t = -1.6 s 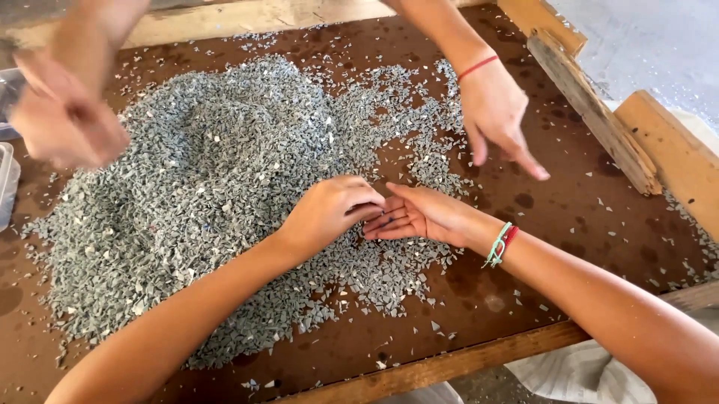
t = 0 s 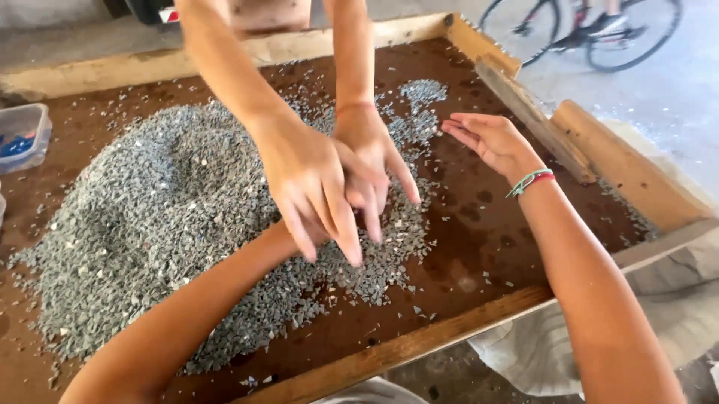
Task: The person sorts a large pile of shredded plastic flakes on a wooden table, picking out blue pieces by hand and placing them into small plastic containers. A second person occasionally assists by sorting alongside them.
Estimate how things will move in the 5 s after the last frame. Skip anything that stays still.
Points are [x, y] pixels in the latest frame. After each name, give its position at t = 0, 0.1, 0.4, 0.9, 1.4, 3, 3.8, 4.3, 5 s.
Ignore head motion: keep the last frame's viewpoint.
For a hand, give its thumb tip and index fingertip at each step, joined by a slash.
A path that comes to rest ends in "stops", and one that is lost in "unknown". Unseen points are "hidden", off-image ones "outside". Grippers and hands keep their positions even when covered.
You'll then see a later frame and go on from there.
thin layer of grey plastic flakes: [388, 219] [388, 219] [388, 219] [388, 219] [388, 219] [388, 219] [372, 164] [365, 189] [360, 188]
left hand: [348, 226]/[356, 218] [350, 224]/[361, 215] [339, 251]/[345, 245] [125, 350]/[142, 321] outside [150, 292]/[151, 301] [365, 108]/[349, 96] [372, 152]/[356, 132] [331, 132]/[332, 145]
right hand: [465, 125]/[453, 118] [493, 121]/[483, 113] [536, 129]/[530, 123] [605, 164]/[608, 161] [373, 87]/[391, 108] [387, 133]/[380, 135] [515, 86]/[502, 83] [520, 80]/[507, 79] [506, 95]/[491, 95]

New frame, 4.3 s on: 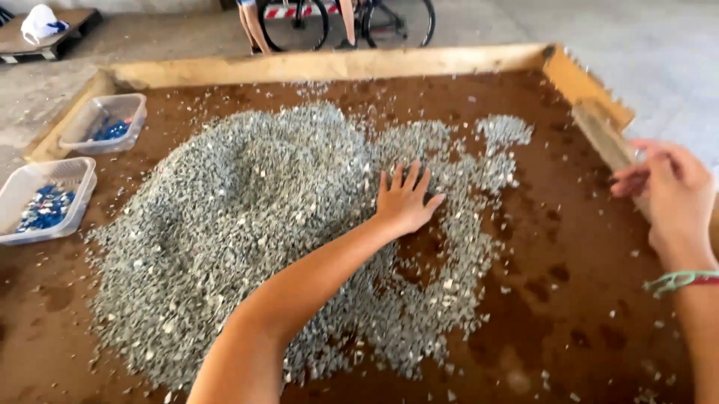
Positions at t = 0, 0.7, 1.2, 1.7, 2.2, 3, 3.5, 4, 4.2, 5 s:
left hand: [444, 196]/[430, 169] [404, 166]/[402, 181] [375, 179]/[373, 175] [362, 168]/[369, 180] [332, 204]/[330, 213] outside [120, 93]/[122, 76] [109, 186]/[108, 181] [129, 199]/[124, 200] [111, 203]/[129, 163]
right hand: [653, 152]/[633, 147] [630, 169]/[608, 164] [605, 173]/[588, 172] [587, 184]/[569, 185] [556, 202]/[542, 198] [463, 245]/[455, 232] [487, 234]/[481, 224] [490, 235]/[478, 224] [473, 256]/[460, 243] [491, 241]/[477, 231]

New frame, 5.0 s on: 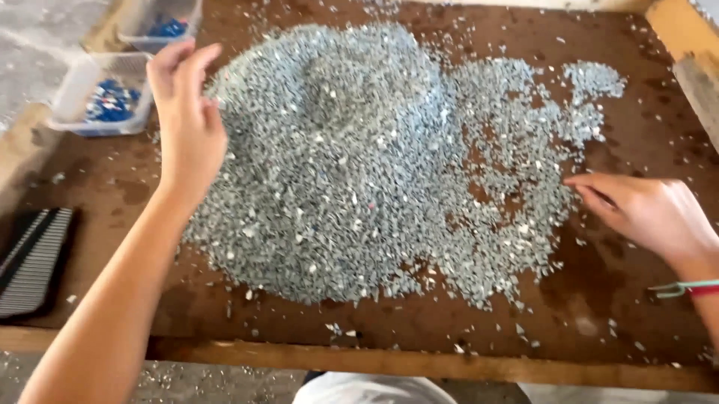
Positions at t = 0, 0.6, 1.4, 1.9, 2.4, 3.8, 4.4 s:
thin layer of grey plastic flakes: [500, 174] [520, 174] [508, 184] [504, 196] stops
left hand: [206, 105]/[229, 59] [509, 275]/[503, 226] [527, 295]/[534, 246] [457, 185]/[461, 187] [455, 209]/[457, 204] [460, 196]/[459, 199] [470, 193]/[468, 192]
right hand: [583, 195]/[569, 184] [609, 187]/[593, 176] [610, 188]/[590, 180] [620, 185]/[600, 179] [623, 182]/[603, 177] [617, 187]/[598, 183] [552, 202]/[540, 191]

